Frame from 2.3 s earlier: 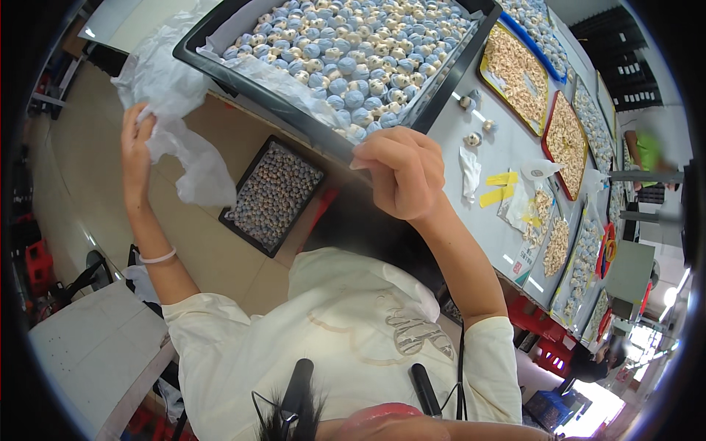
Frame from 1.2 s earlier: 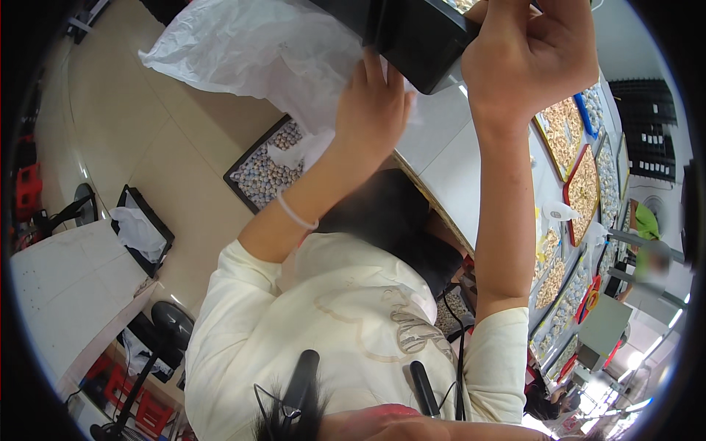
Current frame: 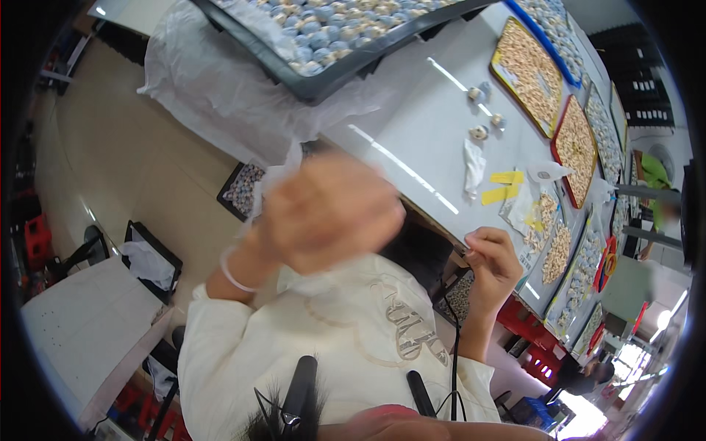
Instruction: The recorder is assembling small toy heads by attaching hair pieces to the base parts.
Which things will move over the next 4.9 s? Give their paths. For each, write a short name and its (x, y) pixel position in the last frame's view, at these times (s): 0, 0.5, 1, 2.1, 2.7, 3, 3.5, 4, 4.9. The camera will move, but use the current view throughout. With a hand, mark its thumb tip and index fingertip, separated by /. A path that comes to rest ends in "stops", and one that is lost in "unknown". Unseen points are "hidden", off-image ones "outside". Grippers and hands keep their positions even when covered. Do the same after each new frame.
black bin of doll heads: (336, 33) (334, 12) (385, 32) stops
blue-haired doll head: (498, 122) (498, 122) hidden (499, 224) (507, 226) (510, 218) (514, 228) (513, 244) (511, 243)
small cream ear piece: hidden (478, 261) (495, 270) (547, 221) (534, 213) (532, 212) (524, 249) (516, 252) (514, 253)
left hand: (364, 204)/(382, 196) (308, 48)/(326, 38) (512, 131)/(516, 120) (500, 238)/(504, 221) (513, 235)/(508, 220) (520, 228)/(506, 209) (516, 238)/(515, 218) (512, 253)/(514, 232) (517, 248)/(506, 227)
right hand: (470, 252)/(470, 239) (481, 271)/(489, 262) (494, 275)/(503, 269) (550, 224)/(554, 220) (538, 217)/(543, 217) (538, 215)/(543, 214) (521, 252)/(532, 245) (510, 253)/(522, 251) (508, 256)/(521, 251)

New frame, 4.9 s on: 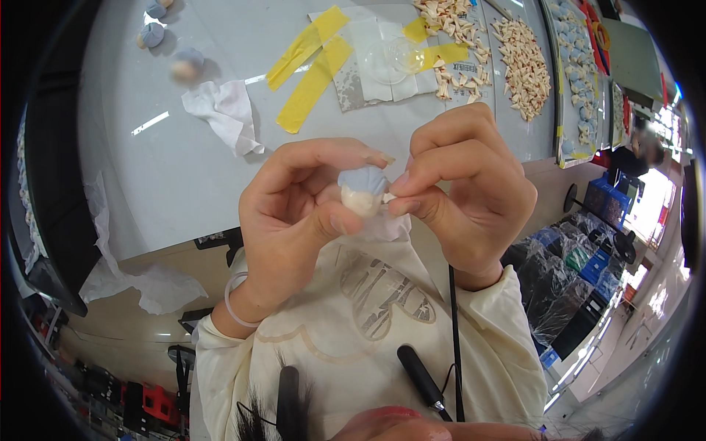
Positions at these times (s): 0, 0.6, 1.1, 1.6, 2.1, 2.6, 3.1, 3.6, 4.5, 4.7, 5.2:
blue-haired doll head: (363, 190) (331, 167) (339, 194) (343, 198) (353, 216) (298, 174) (321, 143) (317, 150) (298, 175) (295, 165) (316, 173)
small cream ear piece: (388, 197) (422, 183) (418, 198) (385, 211) (371, 206) (293, 184) (293, 145) (293, 147) hidden hidden hidden
small cream ear piece: hidden hidden hidden hidden hidden hidden hidden (525, 104) (426, 54) (412, 43) (415, 127)
left hand: (353, 230)/(346, 149) (303, 194)/(325, 123) (340, 250)/(329, 153) (365, 252)/(327, 167) (368, 260)/(333, 195) (311, 250)/(273, 153) (334, 196)/(303, 120) (316, 185)/(306, 123) (326, 207)/(300, 144) (309, 219)/(289, 141) (330, 218)/(298, 144)
right hand: (377, 213)/(407, 176) (420, 185)/(424, 169) (407, 204)/(422, 178) (381, 221)/(407, 185) (350, 229)/(394, 200) (522, 84)/(526, 72) (516, 92)/(516, 81) (532, 101)/(532, 89) (444, 57)/(446, 42) (420, 38)/(427, 26) (409, 130)/(426, 99)

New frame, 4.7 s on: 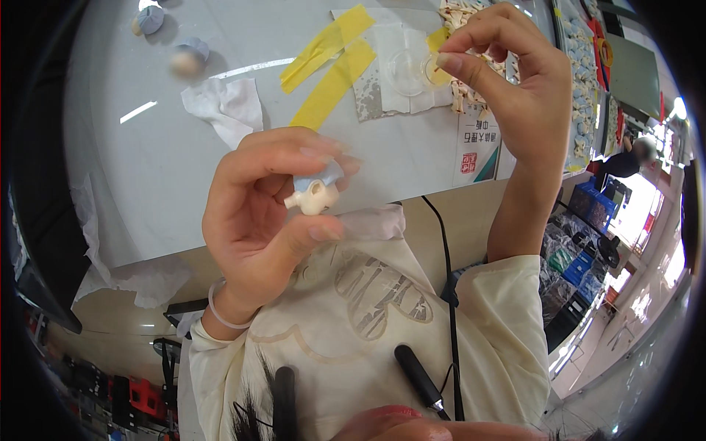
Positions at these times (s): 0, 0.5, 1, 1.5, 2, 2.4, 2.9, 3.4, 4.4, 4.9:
blue-haired doll head: (317, 189) (339, 199) (358, 229) (368, 222) (581, 129) hidden hidden hidden hidden hidden
blue-haired doll head: (189, 58) (189, 58) (189, 58) (189, 58) (189, 58) (162, 86) (248, 177) (328, 179) (335, 172) (334, 173)
small cream ear piece: (438, 58) (441, 155) (377, 229) (384, 221) hidden hidden hidden hidden hidden hidden
left hand: (332, 247)/(309, 161) (352, 244)/(321, 166) (377, 254)/(352, 201) (385, 257)/(346, 183) (162, 126)/(160, 68) (159, 94)/(164, 55) (256, 190)/(221, 149) (336, 197)/(325, 162) (336, 191)/(332, 155) (333, 191)/(327, 154)
right hand: (447, 54)/(456, 43) (436, 158)/(455, 127) (372, 244)/(398, 211) (384, 237)/(395, 200) (569, 134)/(576, 118) (531, 109)/(539, 93) (551, 100)/(556, 93) (535, 128)/(541, 111) (489, 102)/(492, 99) (530, 100)/(523, 92)

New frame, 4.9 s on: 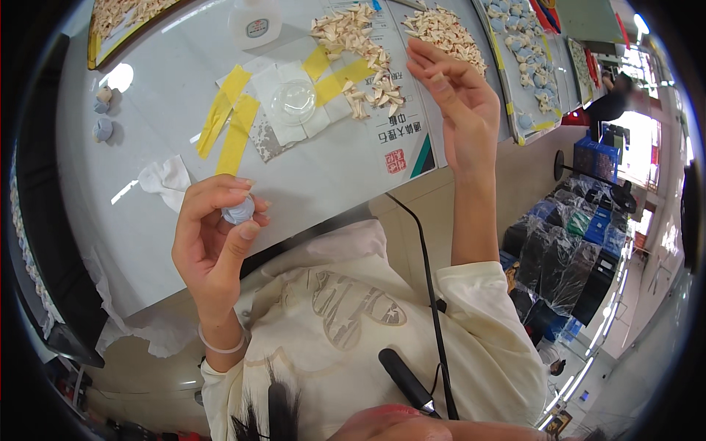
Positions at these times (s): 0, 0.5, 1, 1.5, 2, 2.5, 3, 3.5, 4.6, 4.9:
blue-haired doll head: (239, 208) (241, 212) (230, 198) (245, 206) (242, 202) (273, 224) (270, 227) (243, 212) (237, 207) (227, 211)
small cream ear piece: hidden (443, 76) (345, 63) (303, 96) (296, 87) (294, 231) (289, 226) (239, 223) (223, 205) (214, 211)
small cream ear piece: hidden hidden hidden hidden hidden hidden hidden hidden (404, 91) (383, 72)
left hand: (253, 222)/(239, 193) (269, 240)/(239, 196) (261, 233)/(228, 175) (276, 238)/(247, 179) (252, 238)/(237, 171) (298, 262)/(263, 201) (287, 241)/(260, 214) (265, 241)/(240, 192) (250, 223)/(239, 178) (230, 228)/(236, 185)
right hand: (441, 73)/(433, 68) (448, 75)/(451, 62) (361, 63)/(357, 45) (314, 88)/(309, 71) (316, 92)/(317, 76) (293, 246)/(310, 212) (310, 214)/(316, 192) (392, 78)/(387, 66) (413, 99)/(408, 82) (387, 77)/(387, 61)

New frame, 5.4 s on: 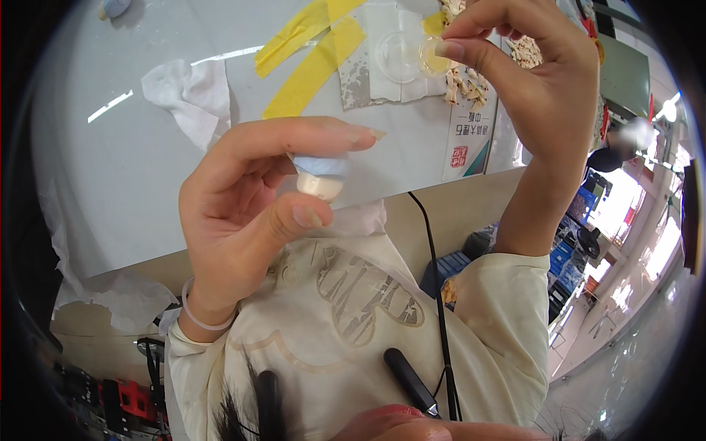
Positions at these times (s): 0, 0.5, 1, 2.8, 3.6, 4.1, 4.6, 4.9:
blue-haired doll head: (321, 174) (331, 171) (379, 219) hidden hidden hidden hidden hidden
blue-haired doll head: (115, 7) (115, 7) (115, 7) (115, 7) (117, 6) (130, 138) (295, 168) (305, 165)
small cream ear piece: (439, 47) (430, 48) (411, 219) hidden hidden hidden hidden hidden
small cream ear piece: hidden hidden hidden hidden (556, 105) (572, 130) (462, 59) (474, 54)
left hand: (326, 218)/(312, 119) (349, 222)/(312, 117) (400, 298)/(356, 165) unknown
right hand: (449, 45)/(461, 35) (446, 50)/(466, 44) (411, 242)/(435, 201) (558, 99)/(564, 83) (560, 107)/(562, 101) (566, 138)/(580, 127) (474, 65)/(473, 37) (486, 56)/(486, 35)

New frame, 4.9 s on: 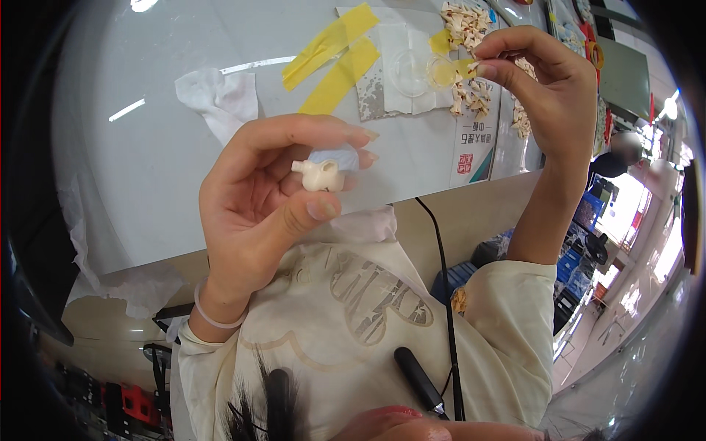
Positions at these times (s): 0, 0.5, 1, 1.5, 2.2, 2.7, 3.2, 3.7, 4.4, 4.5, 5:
blue-haired doll head: (328, 169) (337, 182) (339, 177) (383, 206) (370, 208) (335, 201) (340, 196) (345, 192) (313, 195) (312, 193) (314, 181)
small cream ear piece: (474, 67) (447, 76) (436, 59) (401, 213) (390, 213) (338, 201) (342, 194) (338, 190) (287, 186) (285, 184) (281, 175)
small cream ear piece: hidden hidden hidden hidden hidden hidden (485, 69) (491, 106) (489, 92) (478, 79) (428, 63)
left hand: (331, 204)/(326, 119) (338, 233)/(328, 139) (345, 248)/(335, 138) (394, 276)/(367, 162) (382, 253)/(360, 176) (355, 242)/(322, 155) (360, 234)/(325, 156) (347, 217)/(343, 148) (322, 227)/(314, 155) (325, 225)/(309, 152) (326, 225)/(297, 119)
right hand: (485, 69)/(485, 49) (452, 69)/(470, 56) (453, 59)/(464, 45) (398, 223)/(425, 187) (386, 218)/(423, 194) (482, 73)/(480, 58) (496, 71)/(496, 63) (498, 108)/(498, 97) (496, 95)/(500, 82) (491, 80)/(499, 66) (447, 61)/(457, 52)

